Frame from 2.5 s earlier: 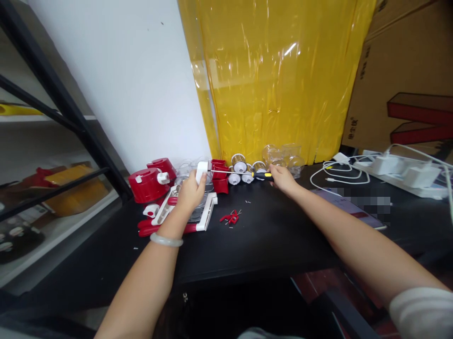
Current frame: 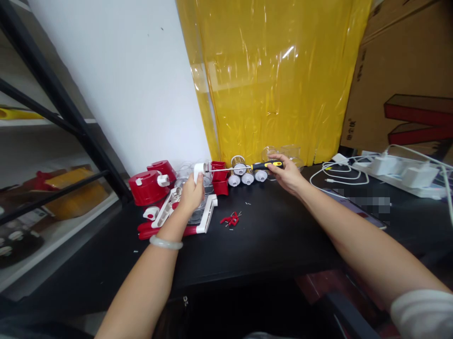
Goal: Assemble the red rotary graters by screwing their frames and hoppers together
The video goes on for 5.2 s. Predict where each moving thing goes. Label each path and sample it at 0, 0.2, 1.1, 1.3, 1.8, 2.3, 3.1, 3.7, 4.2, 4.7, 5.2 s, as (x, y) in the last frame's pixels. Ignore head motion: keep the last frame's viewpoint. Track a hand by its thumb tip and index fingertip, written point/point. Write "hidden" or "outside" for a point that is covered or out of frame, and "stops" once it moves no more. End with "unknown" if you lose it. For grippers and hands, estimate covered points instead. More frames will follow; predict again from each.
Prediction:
white grater frame: (198, 175) (202, 176) (205, 178) (205, 177) (206, 177) (204, 177) (203, 176) (209, 179) stops
left hand: (201, 173)/(202, 182) (209, 176)/(206, 182) (212, 178)/(208, 182) (211, 178)/(208, 183) (211, 179)/(207, 182) (210, 178)/(207, 182) (209, 177)/(207, 182) (215, 179)/(211, 185) stops
right hand: (265, 165)/(269, 158) (270, 158)/(272, 160) (268, 163)/(270, 168) (269, 162)/(271, 165) (268, 160)/(272, 174) (270, 160)/(270, 164) (271, 159)/(270, 167) (276, 154)/(276, 165) (274, 156)/(276, 160) (282, 151)/(275, 164) (275, 154)/(278, 161)

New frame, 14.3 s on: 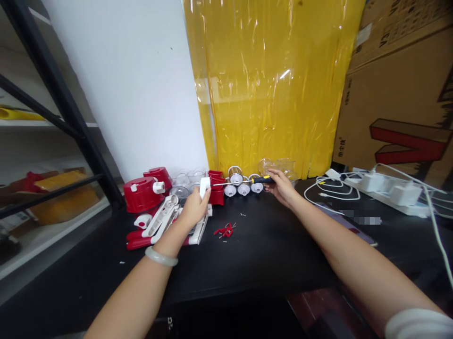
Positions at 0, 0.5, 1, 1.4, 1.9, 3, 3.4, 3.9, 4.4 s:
right hand: (268, 174)/(269, 170) (272, 168)/(269, 175) (270, 173)/(271, 172) (273, 167)/(272, 176) (269, 174)/(271, 175) (278, 167)/(276, 174) (271, 169)/(275, 174) (278, 168)/(276, 174) (271, 171)/(276, 176)

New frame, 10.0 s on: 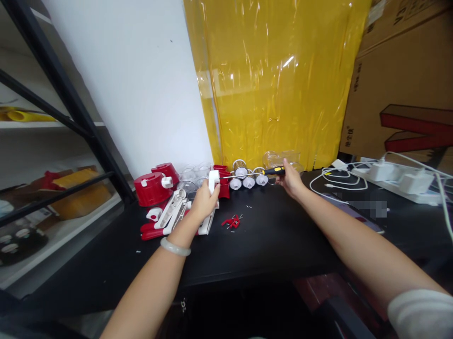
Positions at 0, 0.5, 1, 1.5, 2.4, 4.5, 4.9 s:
right hand: (278, 161)/(282, 168) (281, 159)/(283, 169) (286, 157)/(285, 168) (284, 163)/(283, 171) (275, 165)/(279, 172) (269, 166)/(274, 173) (268, 168)/(272, 173)

